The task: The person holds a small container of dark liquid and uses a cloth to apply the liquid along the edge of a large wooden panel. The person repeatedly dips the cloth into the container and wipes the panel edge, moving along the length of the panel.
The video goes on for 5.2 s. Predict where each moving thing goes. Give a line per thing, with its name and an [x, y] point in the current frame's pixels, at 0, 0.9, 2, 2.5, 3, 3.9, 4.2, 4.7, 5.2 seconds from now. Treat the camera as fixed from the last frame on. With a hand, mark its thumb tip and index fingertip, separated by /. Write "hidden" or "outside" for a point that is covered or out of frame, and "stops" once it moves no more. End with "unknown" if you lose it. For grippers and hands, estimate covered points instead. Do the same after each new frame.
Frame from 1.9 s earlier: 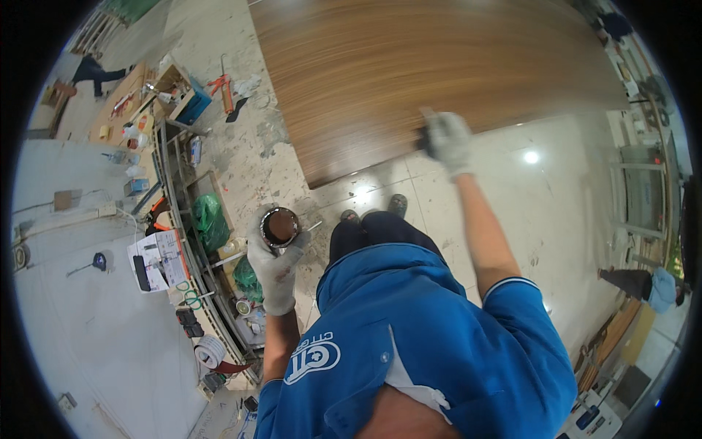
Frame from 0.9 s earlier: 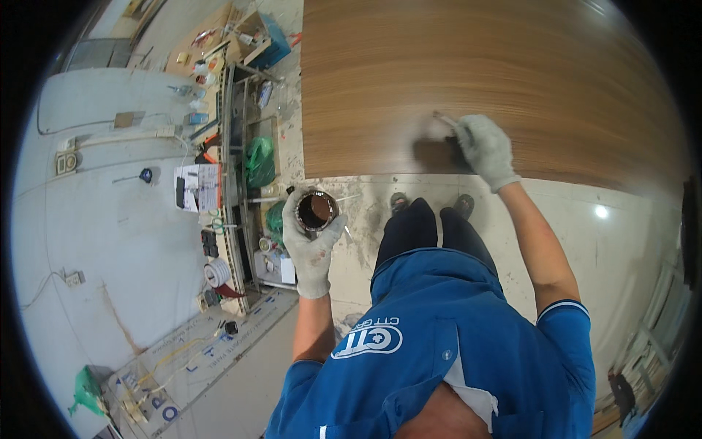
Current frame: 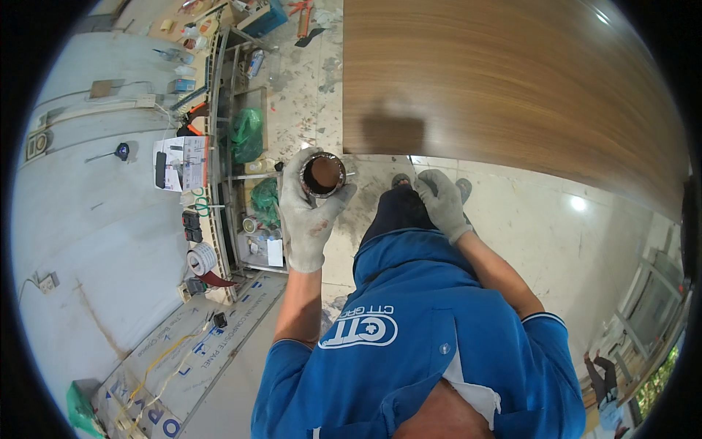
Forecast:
small round container of dark liquid: [322, 175] [317, 182] [309, 181] [308, 194] [368, 170] [514, 156] [523, 155] [536, 153] [542, 155]
black cloth: hidden hidden [420, 204] [456, 213] [490, 222] [556, 212] [561, 213] [573, 212] [567, 211]
thin applicator brush: [414, 167] [400, 162] [420, 158] [464, 171] [505, 184] [572, 183] [573, 185] [589, 188] [580, 187]
left hand: [352, 189]/[312, 151] [345, 196]/[308, 160] [335, 191]/[299, 160] [333, 203]/[293, 175] [394, 187]/[367, 143] [522, 177]/[518, 128] [530, 179]/[526, 129] [541, 178]/[539, 130] [547, 178]/[545, 130]
right hand: [417, 183]/[418, 179] [400, 175]/[403, 170] [420, 174]/[423, 173] [367, 178]/[370, 173] [502, 203]/[501, 200] [570, 195]/[569, 192] [573, 196]/[573, 195] [583, 197]/[582, 196] [580, 195]/[579, 193]

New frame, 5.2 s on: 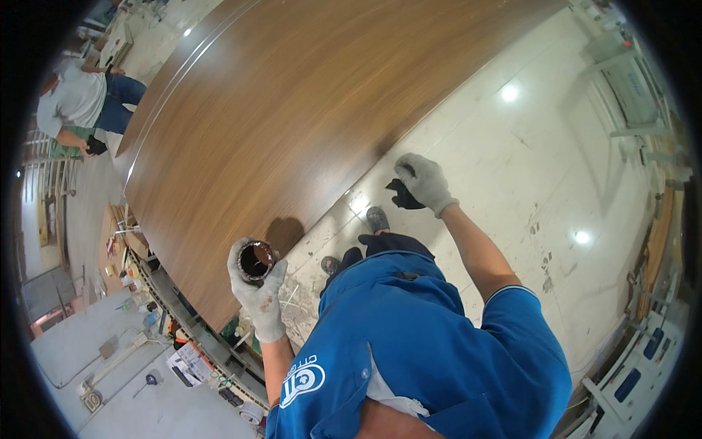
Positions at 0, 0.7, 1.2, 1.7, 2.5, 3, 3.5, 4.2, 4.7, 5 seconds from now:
small round container of dark liquid: [256, 261] [257, 256] [262, 257] [264, 262] [264, 262] [269, 256] [268, 253] [272, 255] [276, 266] [275, 271]
black cloth: [404, 195] [425, 170] [411, 189] [398, 204] [404, 194] [415, 189] [437, 164] [417, 191] [428, 79] [298, 225]
thin applicator brush: [393, 160] [420, 130] [397, 155] [377, 169] [389, 156] [396, 148] [428, 126] [395, 161] [430, 42] [267, 213]
left hand: [282, 262]/[243, 240] [285, 258]/[246, 235] [290, 259]/[250, 235] [292, 264]/[253, 240] [295, 264]/[254, 239] [299, 259]/[258, 235] [298, 255]/[258, 231] [302, 257]/[262, 233] [307, 268]/[263, 246] [303, 271]/[261, 251]
right hand: [399, 168]/[400, 164] [420, 145]/[421, 145] [404, 165]/[406, 161] [390, 179]/[391, 177] [396, 166]/[398, 164] [410, 155]/[410, 152] [433, 139]/[433, 137] [408, 161]/[410, 157] [429, 55]/[433, 56] [289, 193]/[295, 191]

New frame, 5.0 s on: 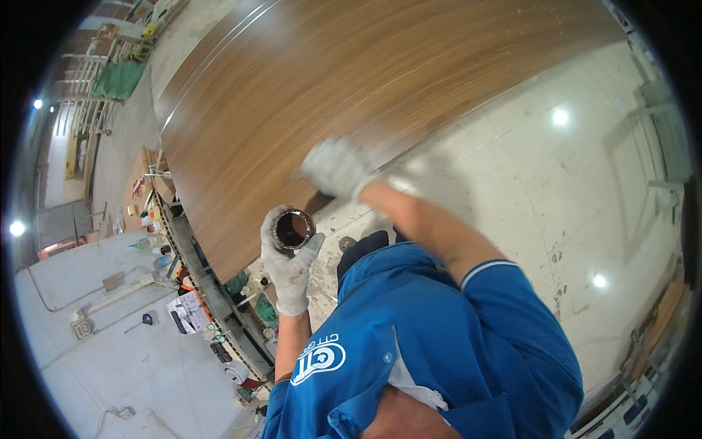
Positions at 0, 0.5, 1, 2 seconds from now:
small round container of dark liquid: [293, 229] [265, 267] [245, 291] [242, 319]
black cloth: [326, 193] [389, 149] [402, 129] [314, 218]
thin applicator brush: [297, 176] [346, 137] [403, 99] [299, 198]
left hand: [320, 236]/[283, 208] [291, 270]/[254, 249] [266, 293]/[234, 276] [258, 318]/[231, 308]
right hand: [323, 160]/[330, 160] [387, 129]/[395, 134] [395, 105]/[404, 102] [303, 200]/[305, 197]

